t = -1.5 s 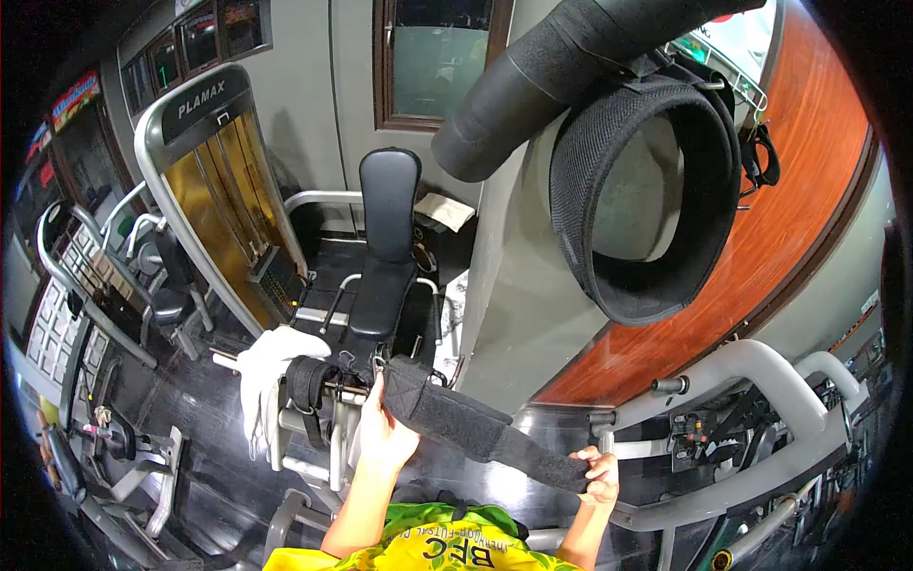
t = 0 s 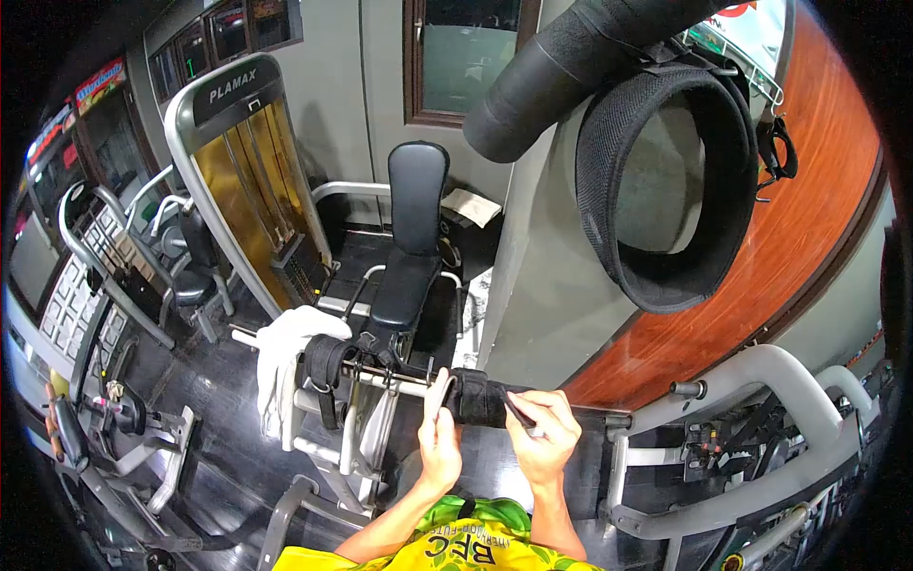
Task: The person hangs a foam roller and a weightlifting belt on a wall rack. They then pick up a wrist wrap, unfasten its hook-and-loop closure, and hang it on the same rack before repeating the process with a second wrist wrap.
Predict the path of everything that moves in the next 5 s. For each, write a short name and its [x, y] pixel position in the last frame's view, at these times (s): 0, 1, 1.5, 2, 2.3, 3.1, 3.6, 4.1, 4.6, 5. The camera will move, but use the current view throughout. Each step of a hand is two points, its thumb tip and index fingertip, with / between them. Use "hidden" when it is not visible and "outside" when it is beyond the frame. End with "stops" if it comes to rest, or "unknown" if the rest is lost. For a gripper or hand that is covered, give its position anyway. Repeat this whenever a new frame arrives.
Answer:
black wrist wrap with metal hook: [479, 401] [465, 395] [460, 394] [484, 408] [492, 415] [544, 427] [599, 400] [722, 348] [780, 277] [776, 209]
left hand: [440, 407]/[435, 375] [412, 398]/[411, 360] [415, 405]/[421, 365] [431, 373]/[456, 354] [465, 373]/[479, 374] [558, 423]/[559, 416] [604, 400]/[618, 379] [732, 326]/[746, 307] [825, 229]/[811, 210] [809, 154]/[792, 154]
right hand: [510, 412]/[515, 395] [557, 390]/[544, 371] [476, 427]/[490, 382] [504, 429]/[507, 424] [506, 432]/[511, 427] [570, 423]/[571, 415] [649, 395]/[649, 390] [777, 327]/[773, 326] [841, 211]/[836, 212] [813, 147]/[809, 144]

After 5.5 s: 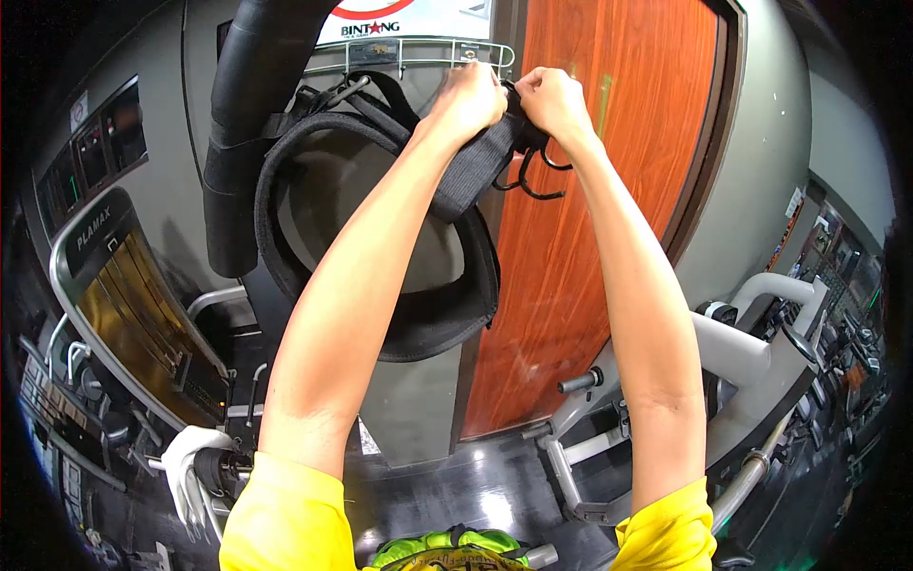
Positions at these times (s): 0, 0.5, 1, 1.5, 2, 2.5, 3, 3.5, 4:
black wrist wrap with metal hook: [255, 456] [255, 456] [255, 456] [255, 456] [255, 456] [253, 456] [249, 453] [255, 451] [289, 456]
left hand: [507, 91]/[497, 92] [499, 124]/[491, 110] [397, 269]/[400, 257] [268, 463]/[279, 459] [253, 503]/[257, 498] [237, 473]/[227, 462] [229, 468]/[224, 462] [232, 465]/[226, 459] [258, 464]/[252, 455]
right hand: [524, 85]/[523, 84] [531, 100]/[530, 96] [547, 196]/[537, 187] [363, 402]/[353, 405] [279, 460]/[280, 460] [268, 461]/[268, 451] [266, 456]/[265, 451] [267, 446]/[265, 442] [300, 451]/[297, 442]

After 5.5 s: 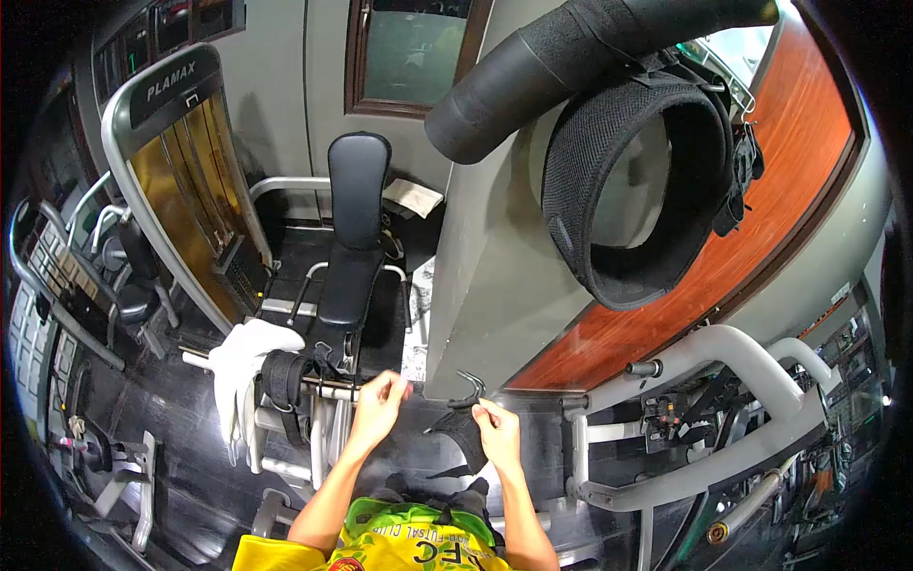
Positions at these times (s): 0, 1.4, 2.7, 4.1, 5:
black wrist wrap with metal hook: [462, 433] [414, 405] [418, 395] [449, 439] [592, 374]
left hand: [405, 382]/[414, 387] [351, 370]/[394, 367] [381, 392]/[438, 382] [453, 461]/[446, 467] [599, 366]/[609, 339]
right hand: [472, 409]/[473, 401] [548, 484]/[519, 450] [440, 420]/[461, 412] [477, 419]/[474, 407] [630, 360]/[626, 355]

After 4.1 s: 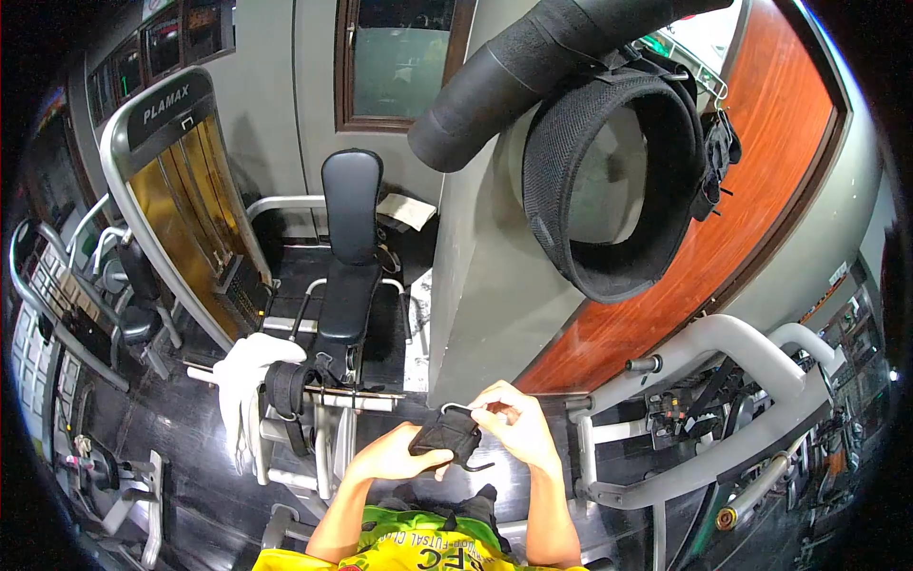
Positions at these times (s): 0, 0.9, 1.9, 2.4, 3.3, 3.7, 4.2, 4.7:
black wrist wrap with metal hook: [447, 435] [574, 361] [734, 248] [717, 195] [685, 177] [709, 181] [716, 168] [716, 168]
left hand: [451, 456]/[445, 464] [584, 353]/[592, 325] [780, 193]/[771, 180] [751, 152]/[747, 129] [718, 124]/[712, 110] [734, 149]/[728, 136] [654, 239]/[655, 229] [420, 419]/[420, 407]
right hand: [472, 414]/[469, 403] [616, 346]/[611, 342] [791, 190]/[786, 190] [758, 139]/[753, 139] [734, 123]/[729, 124] [742, 148]/[739, 141] [738, 230]/[727, 227] [529, 374]/[522, 374]

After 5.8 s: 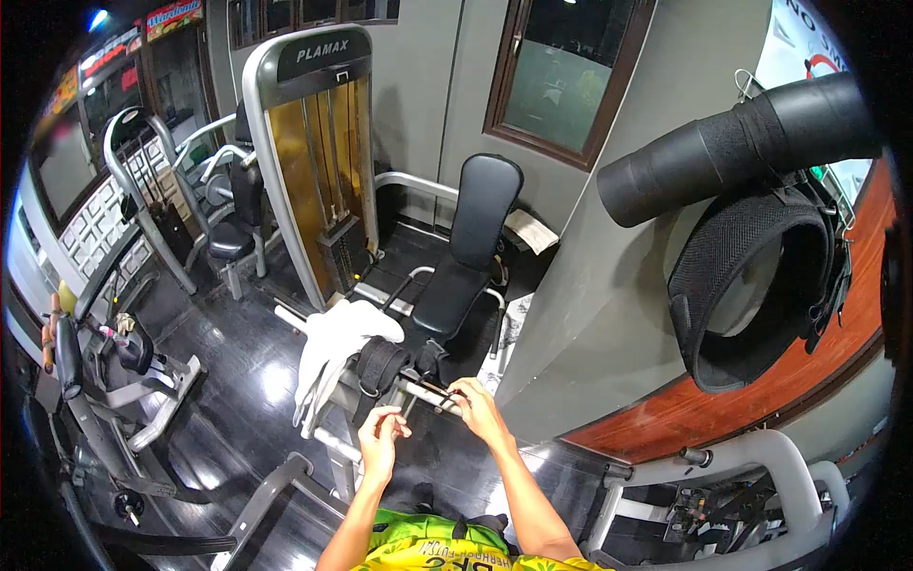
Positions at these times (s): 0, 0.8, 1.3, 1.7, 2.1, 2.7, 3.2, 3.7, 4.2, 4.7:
black wrist wrap with metal hook: [428, 360] [472, 427] [496, 436] [480, 414] [472, 406] [485, 416] [494, 419] [502, 419] [513, 419] [519, 432]
left hand: [391, 415]/[398, 411] [459, 396]/[475, 408] [492, 408]/[517, 415] [456, 367]/[495, 376] [432, 360]/[472, 364] [455, 373]/[493, 383] [466, 386]/[510, 396] [480, 400]/[527, 409] [516, 418]/[530, 414] [521, 449]/[523, 456]
right hand: [457, 397]/[452, 389] [558, 386]/[552, 386] [555, 417]/[543, 403] [509, 479]/[493, 470] [557, 493]/[549, 463] [540, 486]/[534, 455] [510, 452]/[523, 439] [509, 439]/[528, 436] [507, 452]/[524, 454] [585, 455]/[587, 447]

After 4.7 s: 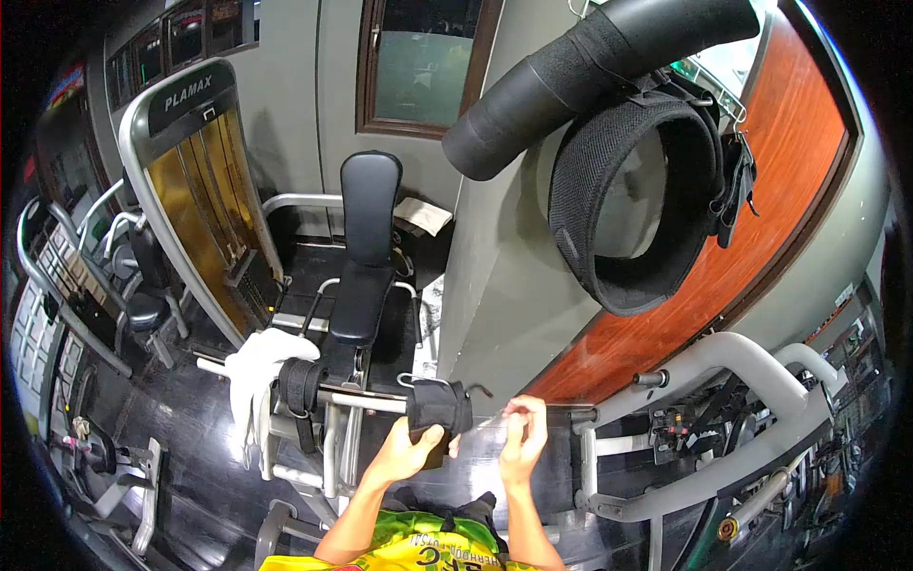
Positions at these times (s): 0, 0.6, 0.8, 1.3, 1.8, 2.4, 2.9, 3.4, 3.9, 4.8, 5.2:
black wrist wrap with metal hook: [435, 410] [467, 435] [482, 409] [598, 365] [732, 296] [733, 193] [717, 170] [713, 175] [735, 181] stops
left hand: [440, 426]/[449, 432] [468, 449]/[466, 447] [480, 429]/[481, 410] [607, 349]/[621, 326] [756, 272]/[748, 262] [773, 161]/[762, 149] [748, 140]/[739, 128] [741, 149]/[731, 139] [761, 201]/[770, 195] [374, 433]/[377, 425] [321, 429]/[304, 417]
right hand: [512, 413]/[513, 405] [492, 412]/[490, 398] [511, 394]/[513, 385] [631, 337]/[636, 332] [763, 263]/[765, 261] [773, 163]/[767, 160] [745, 140]/[742, 138] [745, 152]/[740, 148] [775, 226]/[770, 218] [457, 383]/[450, 388] [348, 396]/[342, 381]

